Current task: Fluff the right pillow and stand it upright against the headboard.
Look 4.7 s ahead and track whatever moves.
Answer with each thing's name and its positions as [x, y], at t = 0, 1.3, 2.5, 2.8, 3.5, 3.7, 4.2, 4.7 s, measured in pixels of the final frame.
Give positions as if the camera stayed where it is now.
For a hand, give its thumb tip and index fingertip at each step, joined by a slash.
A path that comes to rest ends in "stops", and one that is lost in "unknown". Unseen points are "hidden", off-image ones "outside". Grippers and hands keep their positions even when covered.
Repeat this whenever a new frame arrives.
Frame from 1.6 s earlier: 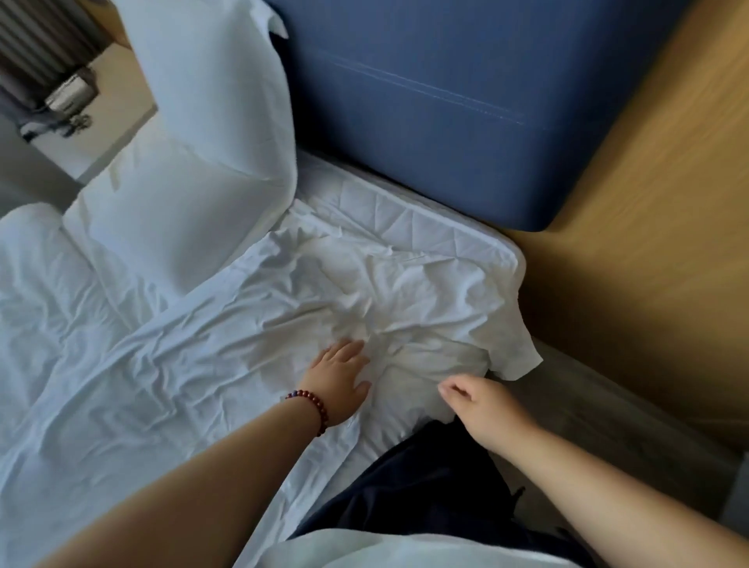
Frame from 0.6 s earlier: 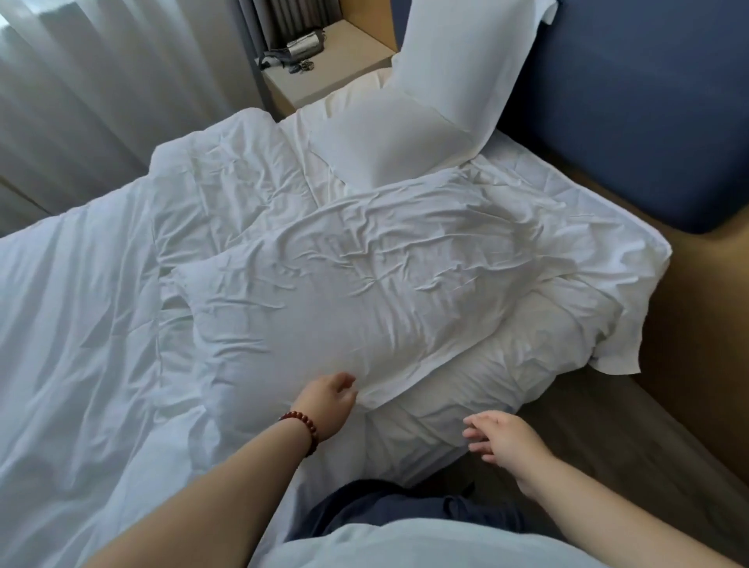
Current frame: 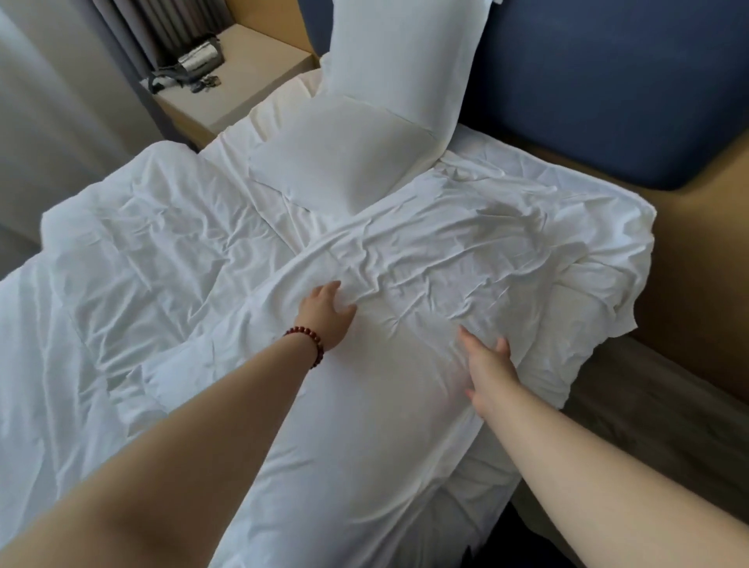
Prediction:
wrinkled white pillow: [380, 357] [394, 304] [543, 131] [538, 139] [553, 166] [550, 147] [537, 155] [536, 139]
left hand: [353, 303]/[337, 282] [355, 166]/[330, 192] outside/[538, 5] [527, 37]/[512, 57] [490, 125]/[483, 133] [477, 118]/[474, 130] [455, 139]/[449, 138] [511, 126]/[515, 128]
right hand: [456, 326]/[501, 334] [528, 245]/[567, 267] outside [698, 74]/outside [602, 172]/[661, 186] [590, 159]/[640, 161] [584, 178]/[630, 178] [524, 141]/[536, 134]

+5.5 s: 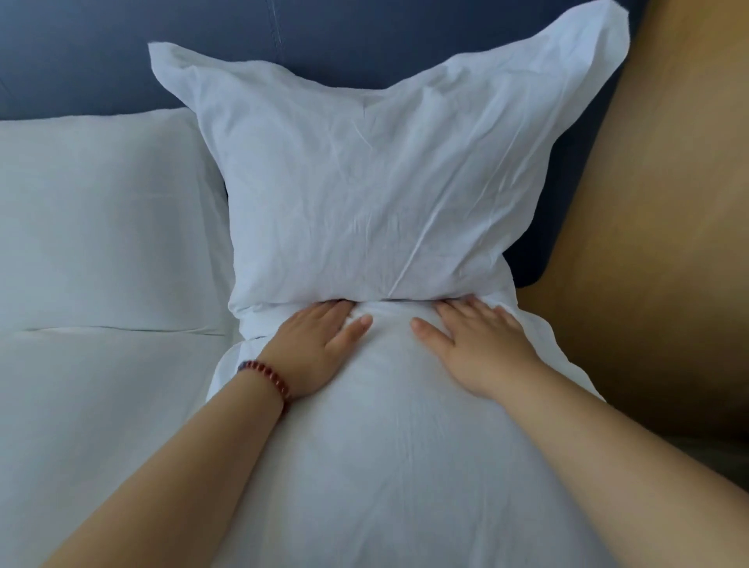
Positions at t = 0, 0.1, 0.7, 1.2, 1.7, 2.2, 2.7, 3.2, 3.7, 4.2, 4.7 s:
wrinkled white pillow: [380, 302] [384, 303] [376, 306] [379, 308] [379, 315] [390, 318] [406, 320] [395, 311] [384, 303] [383, 305] [378, 300]
left hand: [372, 318]/[363, 305] [366, 299]/[363, 304] [309, 307]/[312, 309] [312, 322]/[304, 317] [503, 446]/[466, 350] [602, 510]/[566, 412] [601, 503]/[566, 416] [554, 358]/[538, 294] [500, 301]/[499, 283] [499, 305]/[500, 280] [494, 253]/[499, 203]
right hand: [418, 322]/[435, 297] [411, 311]/[429, 297] [440, 307]/[457, 289] [467, 335]/[487, 306] [548, 404]/[543, 428] [613, 502]/[603, 511] [607, 496]/[614, 500] [588, 392]/[561, 396] [560, 321]/[560, 320] [558, 300]/[555, 310] [506, 254]/[507, 254]

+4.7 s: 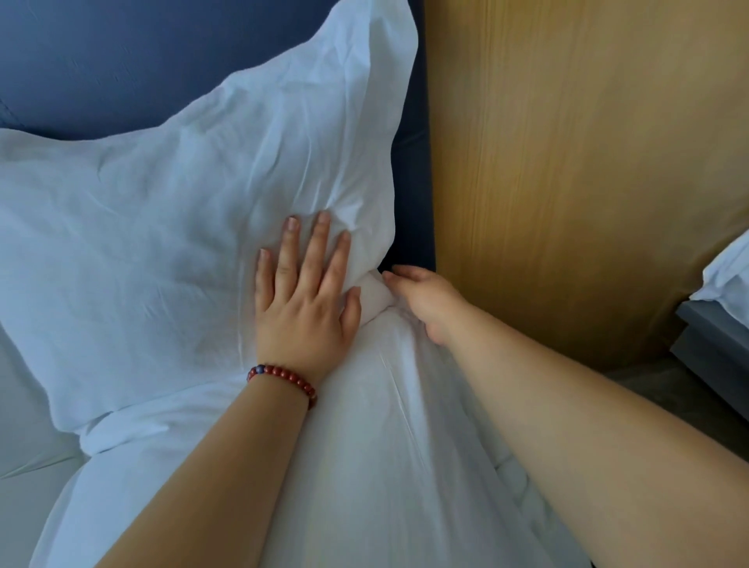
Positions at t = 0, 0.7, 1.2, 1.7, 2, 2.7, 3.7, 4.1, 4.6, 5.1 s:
wrinkled white pillow: [234, 369] [242, 369] [235, 390] [180, 450] [143, 526] [295, 410] [331, 419] [267, 470] [228, 486] [173, 504]
left hand: [347, 282]/[332, 228] [348, 285]/[335, 234] [354, 380]/[348, 336] outside/[200, 560] outside outside outside outside outside outside
right hand: [377, 269]/[386, 265] [413, 257]/[416, 262] [375, 330]/[372, 334] [243, 564]/[248, 499] outside outside outside outside outside outside

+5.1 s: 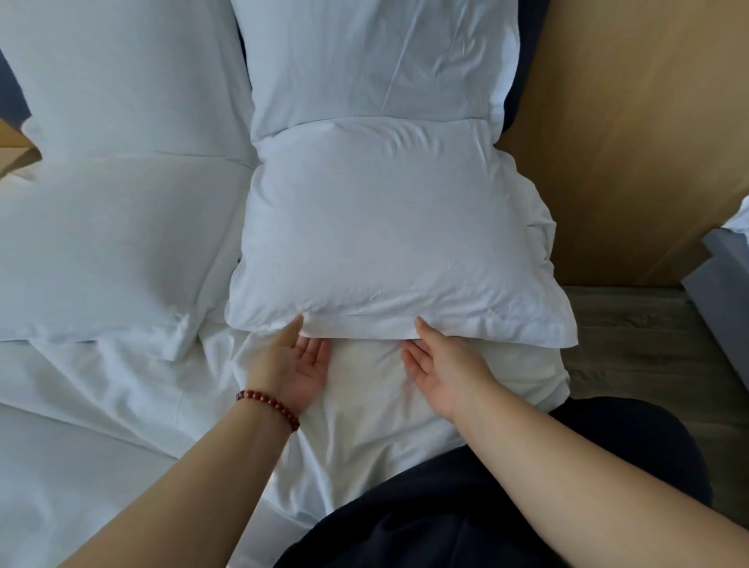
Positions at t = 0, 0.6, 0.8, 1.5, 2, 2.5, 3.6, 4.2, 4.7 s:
wrinkled white pillow: [374, 123] [349, 127] [342, 130] [314, 132] [325, 117] [340, 116] [345, 115] [345, 117] [340, 117]
left hand: [310, 316]/[312, 317] [240, 325]/[238, 326] [222, 334]/[224, 327] [180, 291]/[214, 297] [244, 207]/[247, 222] [260, 163]/[267, 174] [261, 132]/[264, 138] [235, 118]/[244, 119] [248, 163]/[246, 173]
right hand: [414, 320]/[411, 326] [381, 324]/[380, 327] [384, 339]/[377, 348] [298, 267]/[289, 270] [290, 194]/[292, 171] [295, 168]/[300, 142] [309, 164]/[313, 142] [316, 171]/[315, 143] [315, 169]/[316, 143]

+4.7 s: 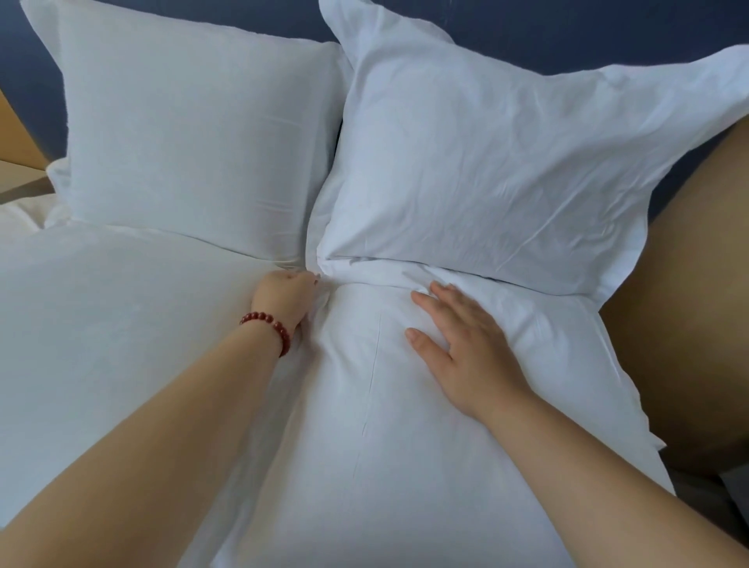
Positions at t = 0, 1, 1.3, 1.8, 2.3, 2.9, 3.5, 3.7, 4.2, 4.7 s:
wrinkled white pillow: [456, 275] [467, 276] [492, 278] [521, 286] [530, 278] [535, 273] [487, 270] [493, 260] [484, 269] [511, 256]
left hand: [313, 281]/[309, 294] [425, 303]/[418, 278] [472, 311]/[452, 279] [477, 320]/[452, 292] [478, 318]/[447, 294] [500, 210]/[500, 174] [422, 49]/[406, 22] [483, 71]/[466, 67] [465, 56]/[450, 41] outside
right hand: [413, 331]/[414, 292] [424, 336]/[434, 286] [487, 322]/[491, 278] [510, 337]/[509, 304] [546, 346]/[526, 307] [554, 231]/[540, 208] [555, 105]/[552, 86] [545, 75]/[539, 83] [553, 90]/[553, 114] [624, 66]/[595, 80]

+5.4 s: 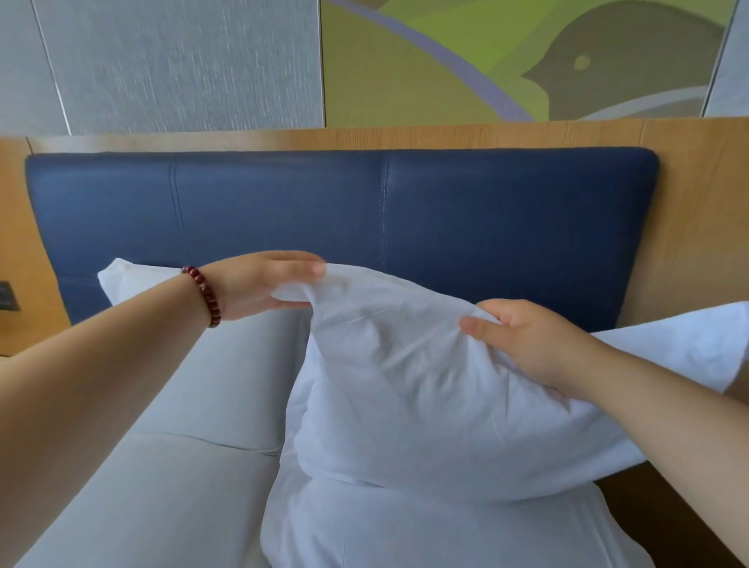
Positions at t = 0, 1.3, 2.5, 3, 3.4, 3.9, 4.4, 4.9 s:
wrinkled white pillow: [445, 492] [439, 510] [446, 500] [452, 490] [456, 487] [455, 485] [449, 457] [444, 445]
left hand: [331, 272]/[345, 281] [324, 295]/[343, 303] [396, 322]/[360, 342] [512, 351]/[497, 350] [491, 341]/[480, 342] [487, 339]/[478, 338] [452, 315]/[441, 326] [433, 279]/[411, 305]
right hand: [459, 316]/[469, 343] [368, 349]/[394, 358] [496, 366]/[515, 367] [570, 359]/[588, 391] [621, 300]/[609, 276] [614, 340]/[603, 331] [506, 329]/[535, 354] [515, 299]/[525, 324]

